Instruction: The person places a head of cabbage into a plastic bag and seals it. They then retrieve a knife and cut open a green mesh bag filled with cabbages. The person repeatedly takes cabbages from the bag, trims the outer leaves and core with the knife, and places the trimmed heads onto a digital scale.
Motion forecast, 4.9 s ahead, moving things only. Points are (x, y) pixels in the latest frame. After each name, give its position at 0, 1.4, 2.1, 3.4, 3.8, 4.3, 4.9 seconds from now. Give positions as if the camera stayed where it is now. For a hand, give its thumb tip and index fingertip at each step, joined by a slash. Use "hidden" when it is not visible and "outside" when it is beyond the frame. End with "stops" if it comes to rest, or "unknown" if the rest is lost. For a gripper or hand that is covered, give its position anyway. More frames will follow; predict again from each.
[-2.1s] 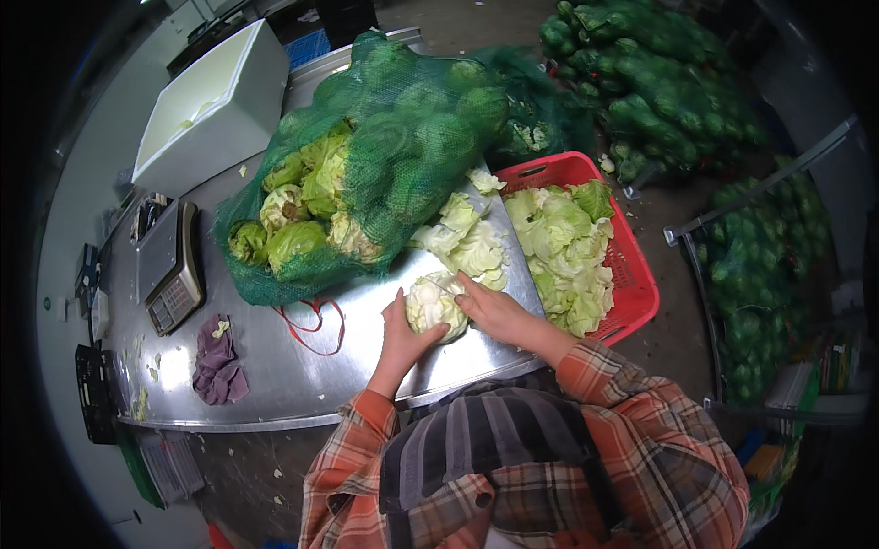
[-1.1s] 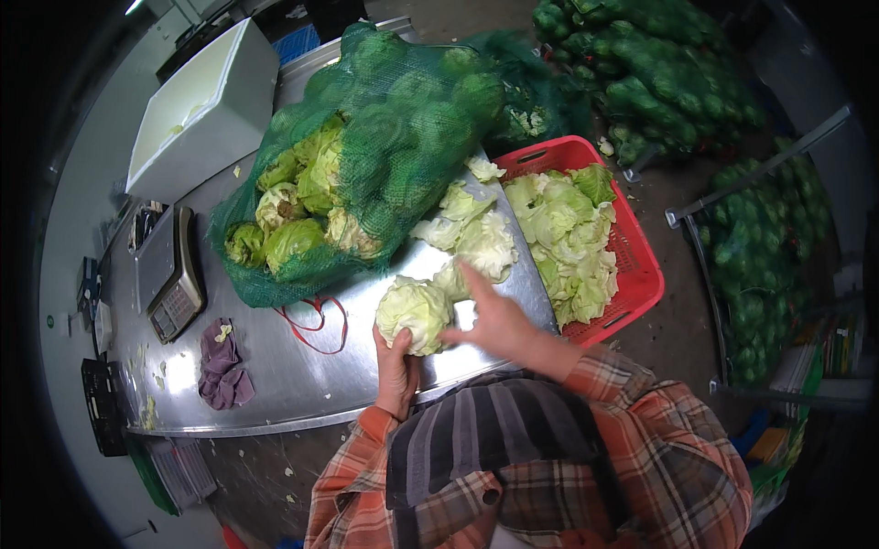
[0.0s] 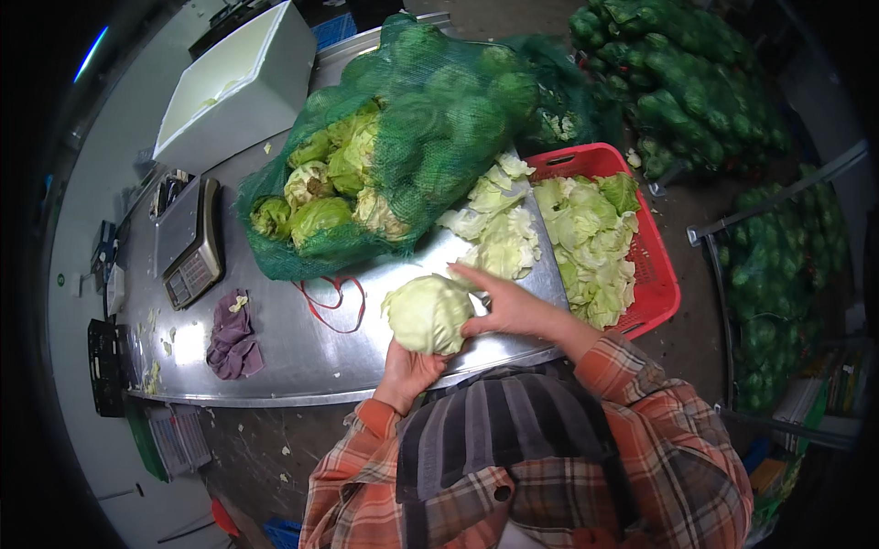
small pale cabbage: (429, 314) (451, 297) (481, 281) (179, 233) (179, 233) (181, 231) (254, 286)
knife: (474, 291) hidden (509, 246) (497, 265) (506, 273) (526, 291) (407, 283)
purple cloth: (233, 336) (233, 336) (233, 336) (233, 336) (254, 339) (293, 347) (293, 347)
left hand: (401, 318)/(442, 317) (448, 317)/(423, 267) (490, 298)/(455, 252) (214, 283)/(189, 283) (278, 348)/(271, 334) (185, 223)/(170, 225) (225, 281)/(250, 263)
right hand: (464, 316)/(455, 262) (517, 279)/(513, 266) (529, 266)/(530, 261) (485, 294)/(485, 298) (493, 298)/(493, 302) (508, 307)/(509, 310) (397, 314)/(396, 310)

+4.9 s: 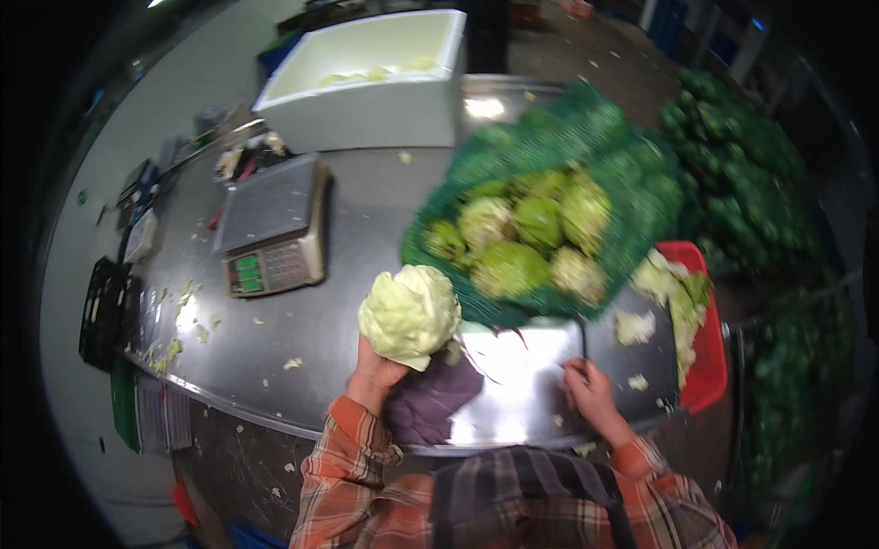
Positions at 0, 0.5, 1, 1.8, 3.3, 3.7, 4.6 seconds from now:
small pale cabbage: (409, 314) (615, 363) (634, 362) (630, 384) (623, 397) (618, 402) (292, 389)
knife: (584, 346) (623, 362) (625, 353) (627, 340) (590, 370) (632, 336) (649, 305)
left hand: (369, 298)/(409, 285) (611, 374)/(586, 330) (615, 377)/(606, 336) (588, 413)/(582, 361) (563, 397)/(543, 362) (530, 387)/(551, 367) (349, 325)/(352, 311)
right hand: (568, 373)/(563, 369) (630, 388)/(636, 360) (624, 371)/(627, 349) (632, 358)/(626, 362) (590, 394)/(588, 380) (621, 376)/(621, 342) (636, 311)/(632, 308)

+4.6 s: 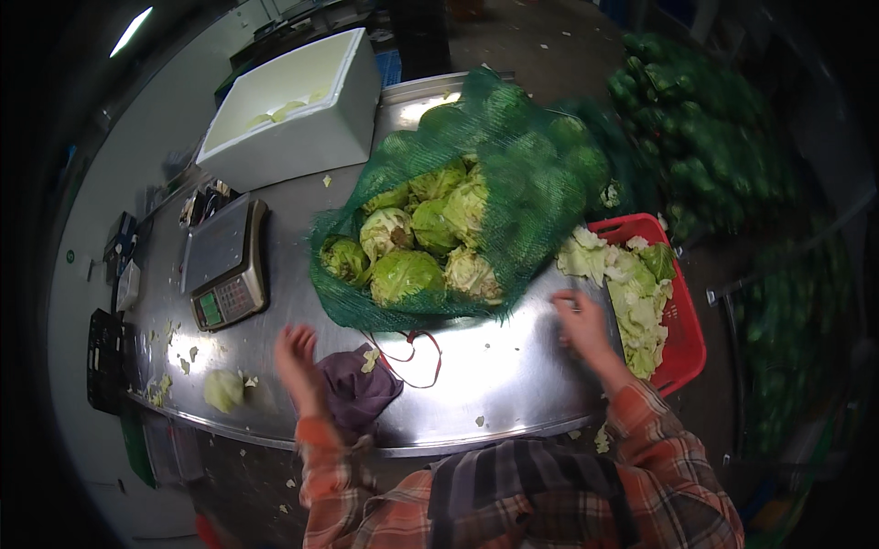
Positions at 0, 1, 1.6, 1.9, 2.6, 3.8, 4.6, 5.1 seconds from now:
small pale cabbage: (224, 390) (217, 244) stops
large green cabbage: (407, 277) (406, 412) (522, 370) (535, 359) (547, 353) (538, 368) (533, 372) (517, 371)
knife: (574, 292) (441, 365) (587, 382) (579, 371) hidden (553, 342) (584, 311) (565, 369)
left hand: (280, 338)/(287, 325) (387, 412)/(376, 396) (521, 393)/(492, 347) (542, 369)/(509, 330) (559, 358)/(521, 320) (536, 384)/(519, 335) (529, 400)/(499, 351) (513, 380)/(484, 356)
right hand: (557, 301)/(556, 298) (440, 392)/(440, 379) (578, 388)/(583, 370) (581, 386)/(586, 378) (579, 370)/(585, 361) (567, 368)/(564, 360) (586, 332)/(586, 330) (562, 376)/(558, 363)

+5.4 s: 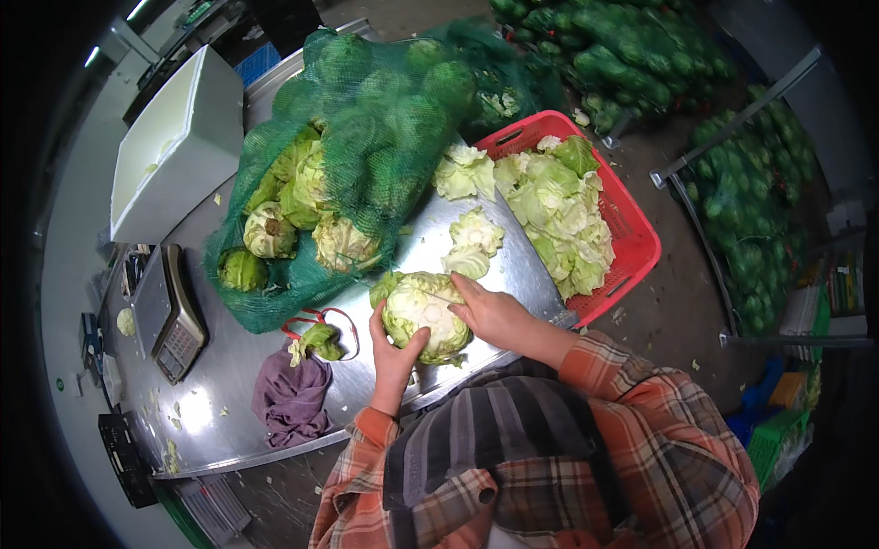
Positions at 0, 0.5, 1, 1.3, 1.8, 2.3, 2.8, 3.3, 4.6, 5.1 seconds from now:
large green cabbage: (426, 317) (420, 334) (429, 321) (429, 318) (381, 343) (431, 310) (449, 318) (436, 335) (442, 285) (434, 301)
knife: (460, 288) (434, 260) (457, 254) hidden hidden hidden (468, 244) hidden (472, 291) (517, 248)
left hand: (426, 331)/(387, 302) (417, 369)/(376, 345) (440, 352)/(390, 315) (447, 339)/(389, 312) (402, 335)/(370, 305) (435, 327)/(392, 293) (459, 346)/(410, 300) (439, 373)/(400, 319) (469, 313)/(406, 267) (438, 338)/(397, 275)
right hand: (453, 309)/(458, 274) (447, 282)/(451, 267) (477, 273)/(476, 264) (463, 312)/(469, 293) (418, 327)/(415, 307) (471, 294)/(473, 266) (476, 260)/(484, 252) (442, 332)/(437, 283) (473, 300)/(488, 268) (505, 269)/(513, 264)

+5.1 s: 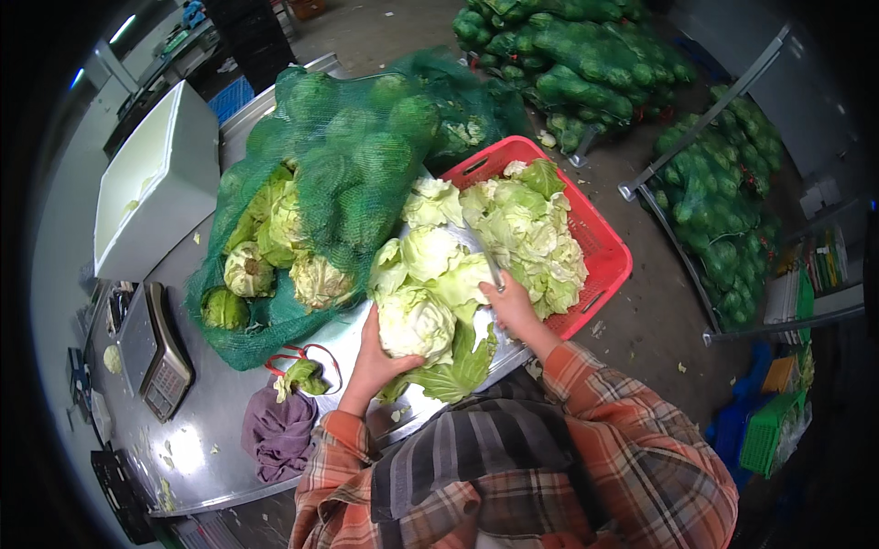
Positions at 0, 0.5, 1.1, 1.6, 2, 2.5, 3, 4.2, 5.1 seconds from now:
large green cabbage: (415, 324) (428, 314) (405, 347) (403, 348) (399, 344) (396, 328) (397, 328) (403, 364) (367, 388)
knife: (490, 264) (452, 277) (398, 296) (402, 308) (407, 317) (390, 334) hidden (393, 327) (357, 326)
left hand: (423, 360)/(375, 303) (451, 344)/(394, 300) (407, 348)/(372, 315) (374, 341)/(375, 330) (358, 333)/(379, 324) (364, 334)/(397, 318) (366, 337)/(398, 320) (425, 383)/(356, 352) (321, 391)/(351, 358)
right hand: (481, 285)/(488, 279) (441, 304)/(442, 283) (412, 318)/(416, 289) (425, 351)/(424, 311) (415, 338)/(409, 307) (414, 343)/(415, 294) (404, 333)/(400, 280) (420, 343)/(426, 323) (390, 364)/(390, 345)

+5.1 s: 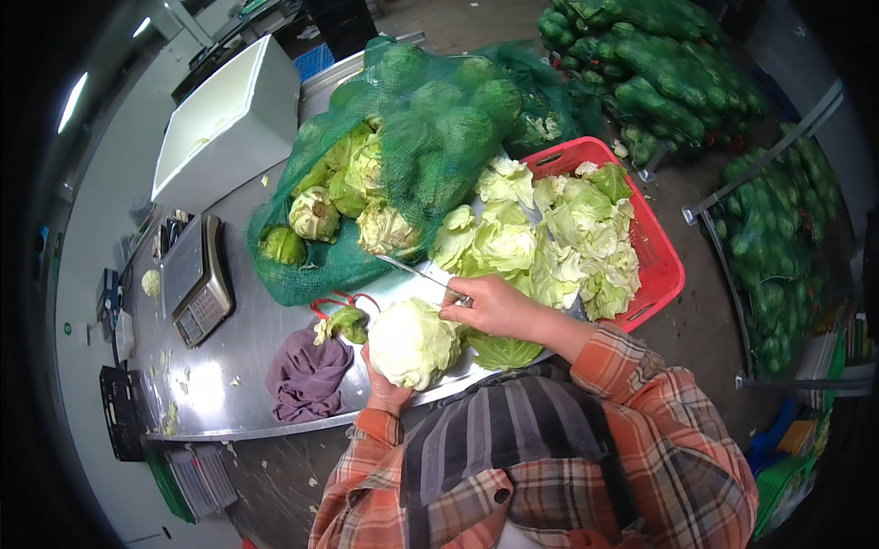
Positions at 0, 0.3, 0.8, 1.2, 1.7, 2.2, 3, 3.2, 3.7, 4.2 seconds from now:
large green cabbage: (412, 342) (402, 384) (445, 337) (444, 321) (365, 394) (231, 336) (171, 276) (171, 276) (161, 270) (172, 275)
knife: (419, 274) (448, 275) (540, 229) (471, 281) (389, 348) (374, 273) (517, 272) (489, 279) (503, 295) hidden
left hand: (365, 336)/(402, 311) (375, 363)/(406, 341) (406, 321)/(424, 317) (441, 322)/(403, 303) (370, 385)/(373, 359) (213, 346)/(214, 324) (201, 297)/(177, 302) (236, 324)/(211, 316) (175, 263)/(144, 253) (183, 277)/(169, 255)
right hand: (443, 318)/(447, 300) (459, 322)/(455, 306) (523, 243)/(527, 224) (469, 323)/(467, 295) (385, 379)/(365, 347) (368, 315)/(376, 317) (492, 275)/(505, 266) (478, 277)/(481, 271) (488, 294)/(489, 290) (489, 312)/(490, 313)

